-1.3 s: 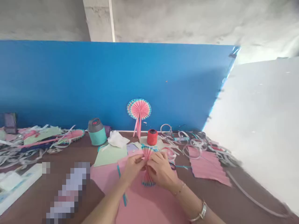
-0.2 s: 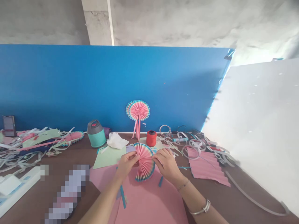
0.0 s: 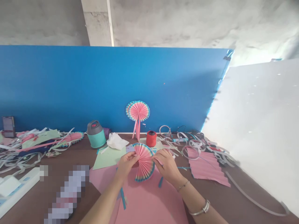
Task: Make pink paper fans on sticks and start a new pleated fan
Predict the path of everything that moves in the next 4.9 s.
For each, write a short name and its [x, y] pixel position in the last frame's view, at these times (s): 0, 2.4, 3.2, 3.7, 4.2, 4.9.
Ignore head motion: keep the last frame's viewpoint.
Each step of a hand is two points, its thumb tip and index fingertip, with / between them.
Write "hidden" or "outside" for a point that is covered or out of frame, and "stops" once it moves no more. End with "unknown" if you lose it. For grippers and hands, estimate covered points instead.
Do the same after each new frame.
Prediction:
right hand: [155, 158]/[152, 160] [155, 157]/[153, 152] [152, 160]/[151, 154] [153, 159]/[152, 153] [155, 157]/[155, 152] [151, 164]/[148, 156]

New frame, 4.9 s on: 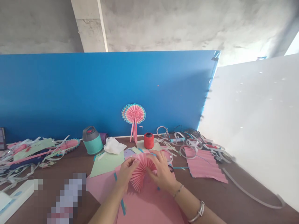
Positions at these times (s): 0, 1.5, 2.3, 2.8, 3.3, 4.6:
pink pleated paper fan with blue rim: [143, 170] [139, 158] [139, 163] stops
left hand: [140, 161]/[140, 162] [131, 155]/[134, 156] [130, 154]/[131, 154] stops
right hand: [149, 167]/[146, 158] [150, 169]/[145, 164] [154, 163]/[150, 165] [153, 163]/[149, 165] [153, 166]/[151, 168] [154, 165]/[150, 167]

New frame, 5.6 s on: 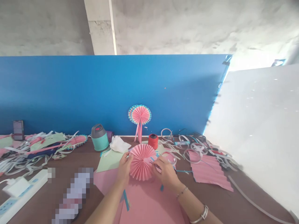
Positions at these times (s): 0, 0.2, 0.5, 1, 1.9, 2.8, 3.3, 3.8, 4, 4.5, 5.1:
pink pleated paper fan with blue rim: [142, 162] [142, 163] [143, 166] [140, 162] [138, 159] [142, 162] [138, 159] [139, 160] [140, 161] [139, 161] [144, 153]
left hand: [134, 154]/[134, 154] [135, 155]/[135, 156] [136, 156]/[136, 157] [131, 155]/[130, 157] [127, 157]/[126, 159] [133, 157]/[132, 159] [128, 156]/[126, 157] [129, 157]/[127, 158] [130, 156]/[129, 157] [129, 156]/[129, 155] [125, 150]/[130, 148]
right hand: [157, 165]/[154, 167] [159, 160]/[156, 158] [159, 160]/[155, 160] [154, 166]/[152, 169] [151, 169]/[147, 170] [158, 160]/[157, 161] [149, 169]/[147, 165] [152, 165]/[149, 164] [155, 163]/[151, 164] [154, 162]/[153, 166] [155, 159]/[158, 164]

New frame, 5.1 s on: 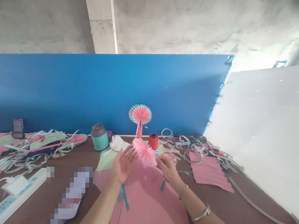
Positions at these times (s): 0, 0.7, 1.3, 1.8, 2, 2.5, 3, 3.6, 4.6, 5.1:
pink pleated paper fan with blue rim: [144, 152] [150, 150] [149, 156] [147, 158] [146, 158] [132, 152] [125, 151] [127, 154] stops
pink paper sheet: hidden hidden hidden hidden hidden [145, 170] [145, 170] [149, 170] [152, 172] [153, 161]
thin white tape roll: [169, 157] [169, 157] [169, 157] [169, 157] [169, 157] [169, 157] [169, 157] [179, 156] stops
left hand: [126, 149]/[130, 147] [145, 160]/[148, 162] [145, 161]/[146, 160] [145, 162]/[146, 157] [145, 160]/[145, 155] [131, 156]/[132, 156] [130, 156]/[131, 154] [160, 209]/[162, 181] [145, 204]/[150, 197] [140, 162]/[146, 162]
right hand: [156, 159]/[159, 164] [156, 167]/[155, 168] [153, 175]/[150, 174] [150, 177]/[149, 177] [148, 176]/[148, 176] [155, 166]/[153, 168] [156, 171]/[155, 167] [171, 164]/[166, 161] [166, 191]/[162, 189] [169, 157]/[166, 162]

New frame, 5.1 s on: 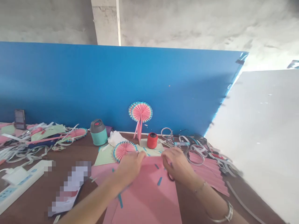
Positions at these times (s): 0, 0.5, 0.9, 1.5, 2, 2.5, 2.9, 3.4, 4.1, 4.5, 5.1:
pink paper sheet: [151, 161] [148, 171] [147, 174] [147, 172] [147, 173] [147, 173] [147, 173] [147, 173] [148, 171] [150, 168] [150, 169]
left hand: [137, 161]/[143, 162] [136, 189]/[144, 188] [137, 190]/[138, 195] [133, 188]/[135, 191] [132, 186]/[133, 192] [131, 187]/[129, 192] [129, 187]/[131, 188] [126, 193]/[150, 190] [128, 189]/[149, 189] [137, 188]/[150, 184] [141, 200]/[147, 186]
right hand: [167, 159]/[164, 163] [164, 184]/[163, 189] [165, 188]/[163, 192] [165, 183]/[166, 189] [165, 184]/[166, 189] [165, 183]/[167, 189] [165, 183]/[167, 189] [166, 184]/[167, 189] [169, 183]/[161, 177] [156, 196]/[153, 186] [158, 194]/[154, 194]

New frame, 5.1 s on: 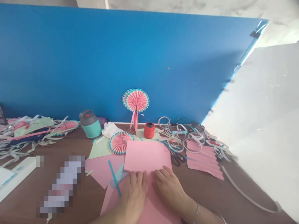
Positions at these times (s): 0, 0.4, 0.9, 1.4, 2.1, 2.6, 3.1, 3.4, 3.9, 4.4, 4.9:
pink paper sheet: [148, 157] [148, 157] [148, 156] [148, 153] [148, 153] [144, 152] [145, 153] [146, 154] [148, 151] stops
left hand: [139, 186]/[145, 173] [138, 188]/[144, 173] [136, 182]/[144, 170] [140, 172]/[143, 173] [143, 168]/[144, 171] [137, 167]/[139, 171] [137, 167]/[139, 170] [138, 168]/[139, 172] [124, 159]/[124, 164] [137, 166]/[136, 169] [135, 163]/[136, 168]
right hand: [155, 180]/[152, 180] [157, 179]/[153, 180] [161, 176]/[156, 177] [159, 168]/[158, 172] [153, 166]/[153, 170] [162, 163]/[163, 168] [161, 163]/[159, 159] [158, 166]/[159, 170] [162, 165]/[162, 168] stops

